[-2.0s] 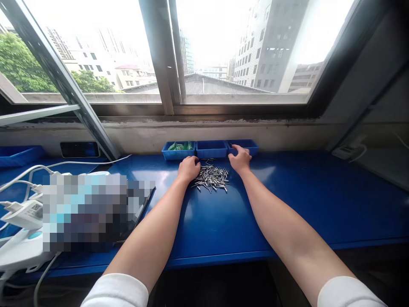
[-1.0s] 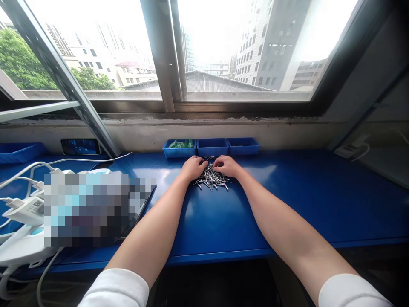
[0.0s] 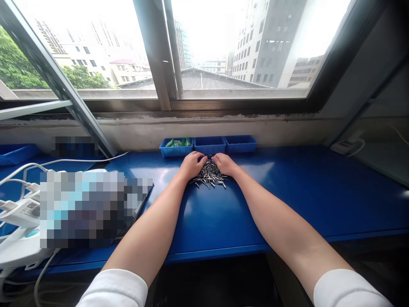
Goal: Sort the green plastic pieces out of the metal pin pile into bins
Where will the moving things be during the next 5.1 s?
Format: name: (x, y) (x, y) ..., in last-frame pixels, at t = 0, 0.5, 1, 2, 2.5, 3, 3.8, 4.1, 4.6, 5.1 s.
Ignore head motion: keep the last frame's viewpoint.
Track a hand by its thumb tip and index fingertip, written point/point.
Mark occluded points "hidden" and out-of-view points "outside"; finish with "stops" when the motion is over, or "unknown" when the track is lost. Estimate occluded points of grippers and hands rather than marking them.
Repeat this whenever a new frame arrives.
metal pin: hidden (209, 156) (228, 141) hidden hidden hidden hidden hidden hidden hidden
metal pin: hidden hidden hidden hidden (208, 160) (208, 157) (236, 136) hidden hidden hidden
left hand: (206, 158)/(207, 158) (204, 156)/(206, 158) (198, 156)/(196, 153) (206, 163)/(205, 163) (206, 160)/(206, 162) (205, 158)/(206, 162) (198, 158)/(200, 159) (202, 160)/(201, 161) (206, 164)/(204, 163) (207, 162)/(208, 160)
right hand: (212, 158)/(213, 163) (211, 153)/(212, 158) (225, 148)/(227, 142) (212, 163)/(209, 161) (212, 161)/(210, 163) (211, 158)/(211, 157) (231, 150)/(235, 139) (228, 155)/(235, 140) (209, 165)/(210, 163) (210, 161)/(209, 163)

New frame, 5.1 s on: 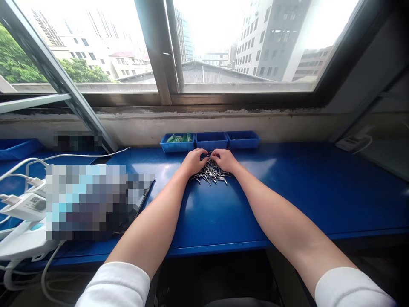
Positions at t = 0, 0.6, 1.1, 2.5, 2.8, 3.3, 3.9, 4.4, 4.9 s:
left hand: (208, 158)/(209, 155) (208, 153)/(210, 153) (206, 152)/(208, 154) (209, 159)/(205, 155) (209, 159)/(205, 156) (208, 155)/(210, 154) (209, 154)/(210, 156) (202, 152)/(199, 148) (204, 155)/(201, 152)
right hand: (212, 157)/(211, 159) (212, 150)/(213, 156) (213, 151)/(212, 150) (210, 161)/(211, 159) (211, 160)/(212, 161) (214, 151)/(213, 154) (212, 149)/(212, 152) (215, 150)/(221, 136) (213, 153)/(218, 139)

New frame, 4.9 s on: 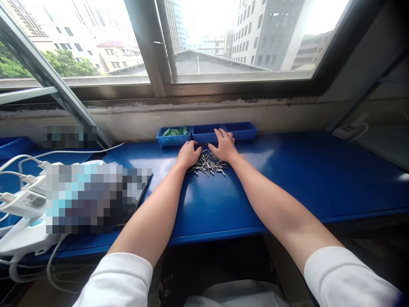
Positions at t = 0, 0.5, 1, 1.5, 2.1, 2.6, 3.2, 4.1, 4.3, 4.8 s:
left hand: (201, 147)/(198, 144) (203, 149)/(201, 148) (203, 148)/(202, 147) (207, 147)/(207, 145) (205, 146)/(206, 147) (205, 145)/(204, 144) (200, 145)/(200, 147) (204, 152)/(205, 150) stops
right hand: (210, 145)/(214, 131) (207, 152)/(209, 152) (209, 148)/(209, 150) (207, 143)/(208, 147) (206, 142)/(208, 145) (210, 140)/(209, 141) (210, 147)/(216, 131) (209, 152)/(210, 153) stops

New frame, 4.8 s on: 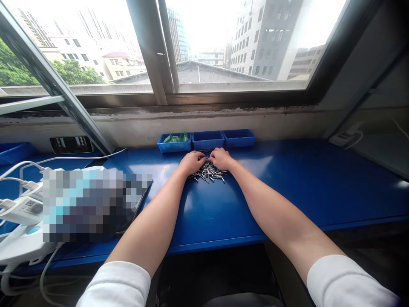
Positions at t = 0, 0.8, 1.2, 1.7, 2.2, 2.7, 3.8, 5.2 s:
metal pin: hidden (205, 152) (204, 151) (214, 140) (231, 132) (220, 138) (232, 133) hidden
left hand: (205, 158)/(206, 157) (201, 151)/(203, 153) (200, 150)/(202, 151) (199, 149)/(197, 148) (195, 152)/(194, 152) (196, 153)/(195, 153) (197, 154)/(194, 153) (210, 177)/(204, 154)
right hand: (208, 158)/(210, 162) (209, 152)/(209, 156) (210, 149)/(208, 149) (219, 144)/(217, 140) (230, 143)/(232, 134) (226, 144)/(223, 139) (230, 145)/(234, 134) (206, 149)/(207, 158)

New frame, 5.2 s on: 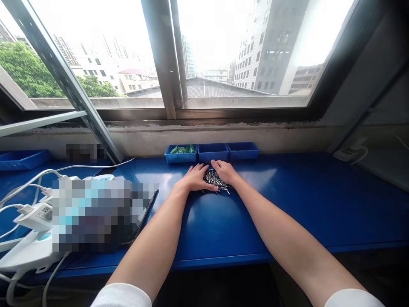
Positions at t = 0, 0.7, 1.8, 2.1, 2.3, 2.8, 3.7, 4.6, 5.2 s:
metal pin: hidden hidden hidden hidden hidden hidden (213, 163) (235, 145) hidden
left hand: (215, 189)/(209, 165) (209, 166)/(205, 165) (206, 161)/(206, 164) (207, 164)/(207, 165) (210, 165)/(209, 164) (212, 169)/(212, 167) (211, 165)/(213, 165) (200, 164)/(204, 161) (208, 168)/(209, 165)
right hand: (212, 161)/(212, 169) (204, 175)/(215, 165) (215, 164)/(213, 159) (223, 164)/(221, 164) (224, 165)/(221, 162) (220, 166)/(218, 166) (215, 159)/(217, 170) (229, 155)/(233, 148) (225, 157)/(231, 149)

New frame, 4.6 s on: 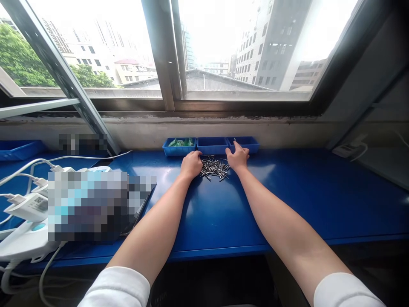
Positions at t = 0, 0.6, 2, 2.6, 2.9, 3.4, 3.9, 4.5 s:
metal pin: hidden hidden (215, 155) (214, 155) (213, 151) (233, 139) hidden hidden
left hand: (198, 157)/(203, 154) (207, 161)/(208, 159) (211, 157)/(212, 152) (210, 157)/(211, 159) (209, 155)/(207, 153) (202, 159)/(200, 157) (206, 159)/(202, 158) (210, 161)/(205, 158)
right hand: (229, 149)/(233, 142) (225, 151)/(231, 142) (215, 154)/(218, 156) (217, 150)/(218, 157) (221, 148)/(219, 151) (228, 151)/(230, 143) (225, 156)/(226, 154) (224, 157)/(222, 158)

